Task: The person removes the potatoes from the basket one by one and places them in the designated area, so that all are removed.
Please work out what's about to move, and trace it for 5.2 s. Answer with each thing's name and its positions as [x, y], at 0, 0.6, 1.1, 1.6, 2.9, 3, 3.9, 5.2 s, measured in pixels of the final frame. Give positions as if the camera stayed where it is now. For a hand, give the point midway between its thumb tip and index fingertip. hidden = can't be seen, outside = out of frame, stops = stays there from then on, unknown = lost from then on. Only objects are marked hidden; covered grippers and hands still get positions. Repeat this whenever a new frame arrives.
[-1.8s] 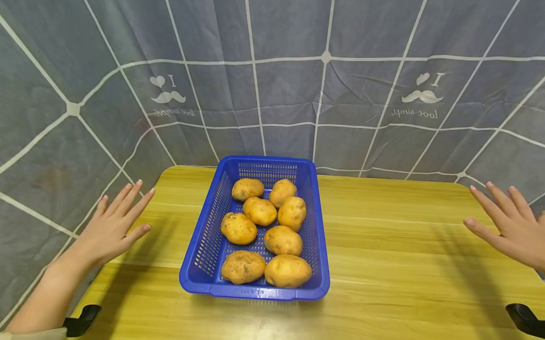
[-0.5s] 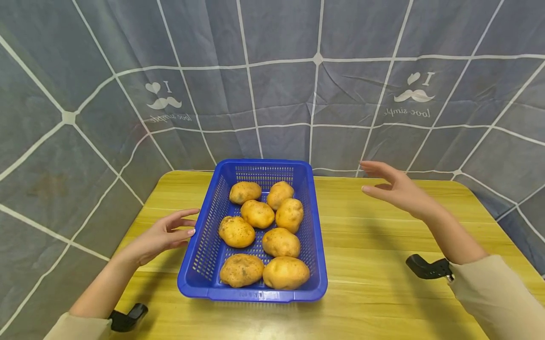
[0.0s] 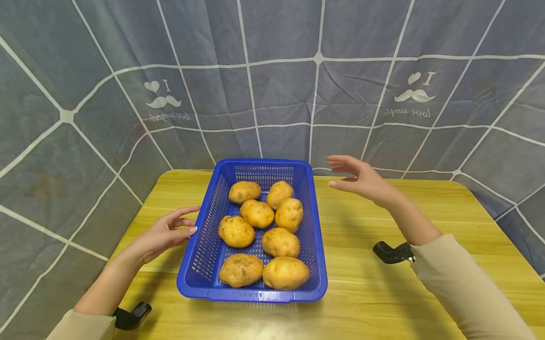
smooth yellow potato: [257, 213] [257, 213] [257, 213] [257, 213] [255, 214] [255, 214] [254, 211] [270, 200]
right hand: [327, 172] [287, 171] [252, 185] [240, 196] [245, 213] [246, 213] [244, 209] [260, 196]

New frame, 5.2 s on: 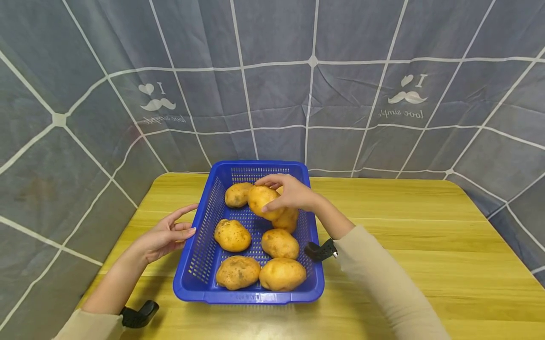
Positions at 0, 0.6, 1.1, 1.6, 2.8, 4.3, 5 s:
smooth yellow potato: [266, 202] [281, 199] [300, 195] [320, 192] [339, 199] [325, 185] [325, 184]
right hand: [256, 198] [273, 195] [291, 190] [312, 186] [333, 194] [322, 178] [322, 176]

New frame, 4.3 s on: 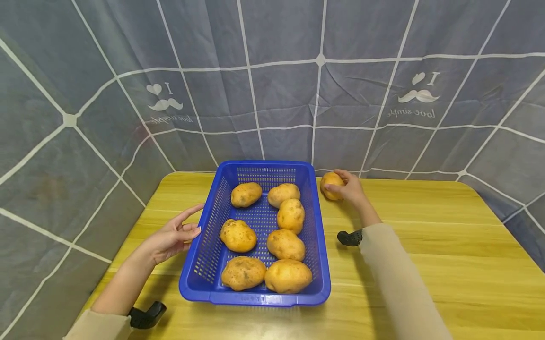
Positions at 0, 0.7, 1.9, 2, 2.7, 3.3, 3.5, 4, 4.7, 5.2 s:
right hand: [328, 178] [329, 177] [317, 183] [312, 187] [277, 205] [255, 208] [250, 208] [241, 208] [234, 212] [231, 217]

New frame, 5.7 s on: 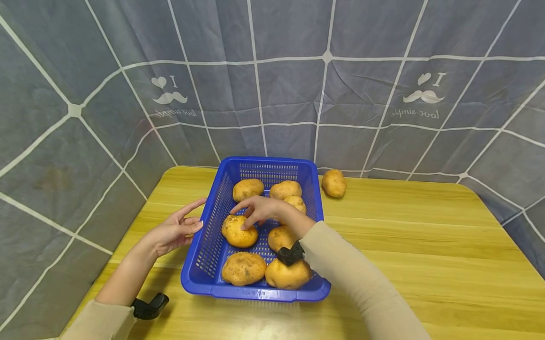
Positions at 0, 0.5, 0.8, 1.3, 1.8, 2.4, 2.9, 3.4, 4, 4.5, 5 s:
yellow potato with dark specks: [240, 231] [240, 232] [239, 232] [239, 233] [238, 234] [240, 226] [241, 222] [249, 217] [268, 213] [296, 210] [313, 205]
right hand: [232, 221] [232, 224] [231, 224] [230, 227] [228, 227] [232, 218] [235, 212] [244, 207] [265, 204] [295, 198] [313, 197]

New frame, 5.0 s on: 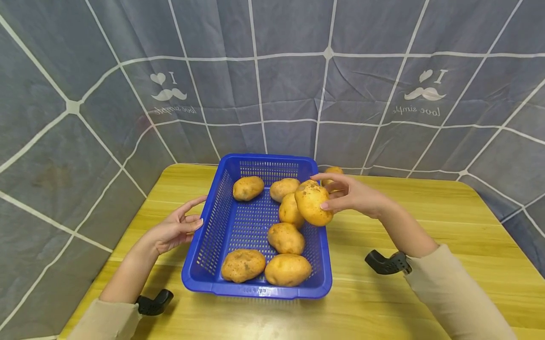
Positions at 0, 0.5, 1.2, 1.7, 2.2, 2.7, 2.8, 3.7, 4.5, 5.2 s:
yellow potato with dark specks: [314, 203] [333, 203] [359, 209] [368, 211] [372, 210] [368, 203] [367, 201] [363, 187] [361, 183] [362, 182]
right hand: [314, 195] [334, 194] [360, 201] [372, 203] [373, 202] [369, 195] [370, 193] [363, 179] [363, 175] [372, 171]

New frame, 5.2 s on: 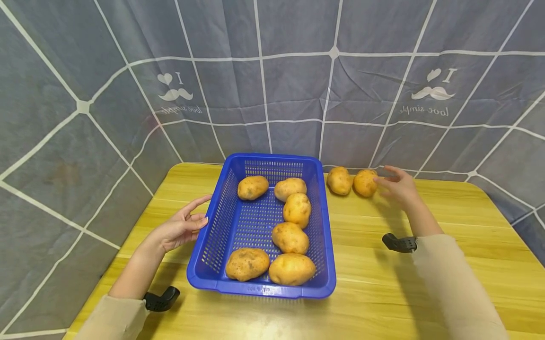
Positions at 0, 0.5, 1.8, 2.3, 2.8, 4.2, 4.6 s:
right hand: [378, 171] [372, 168] [307, 192] [272, 202] [248, 211] [238, 248] [237, 254]

